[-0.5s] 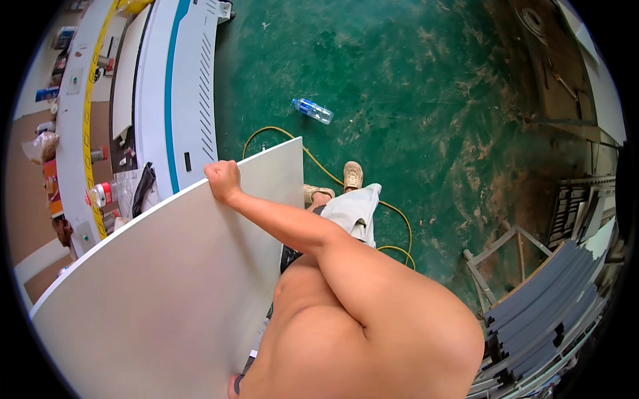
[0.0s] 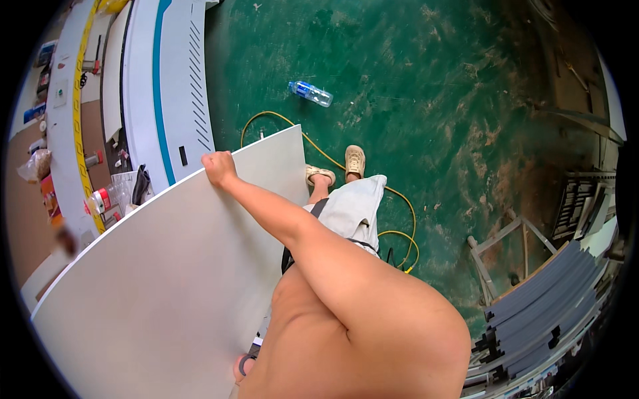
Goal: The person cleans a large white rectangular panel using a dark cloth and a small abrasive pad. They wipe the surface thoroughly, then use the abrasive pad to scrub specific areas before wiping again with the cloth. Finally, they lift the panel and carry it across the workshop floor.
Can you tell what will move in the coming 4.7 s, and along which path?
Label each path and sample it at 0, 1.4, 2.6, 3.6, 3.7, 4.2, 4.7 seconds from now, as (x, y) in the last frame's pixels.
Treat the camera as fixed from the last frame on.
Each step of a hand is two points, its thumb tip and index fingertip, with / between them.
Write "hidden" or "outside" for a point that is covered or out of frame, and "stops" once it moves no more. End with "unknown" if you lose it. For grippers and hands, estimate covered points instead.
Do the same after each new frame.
large white rectangular panel: (185, 269) (158, 287) hidden hidden hidden hidden hidden
left hand: (222, 368)/(221, 360) (218, 358)/(211, 347) (141, 5)/outside unknown
right hand: (202, 157)/(209, 169) (140, 157)/(165, 157) unknown

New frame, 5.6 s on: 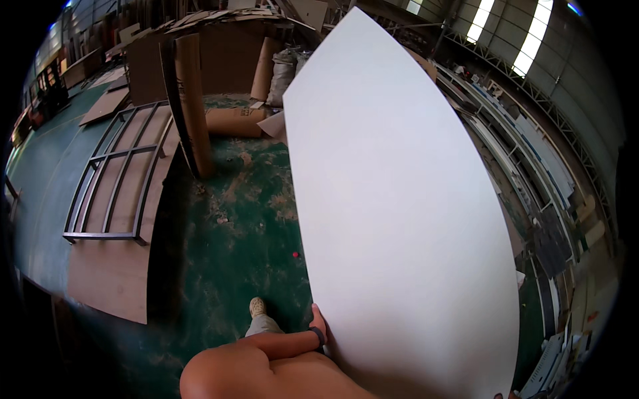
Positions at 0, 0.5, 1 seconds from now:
large white rectangular panel: (404, 234) (394, 192) (367, 191)
left hand: (318, 302)/(331, 312) (316, 236)/(321, 258) (297, 201)/(314, 219)
right hand: (496, 396)/(511, 385) (495, 290)/(499, 304) (441, 227)/(444, 236)

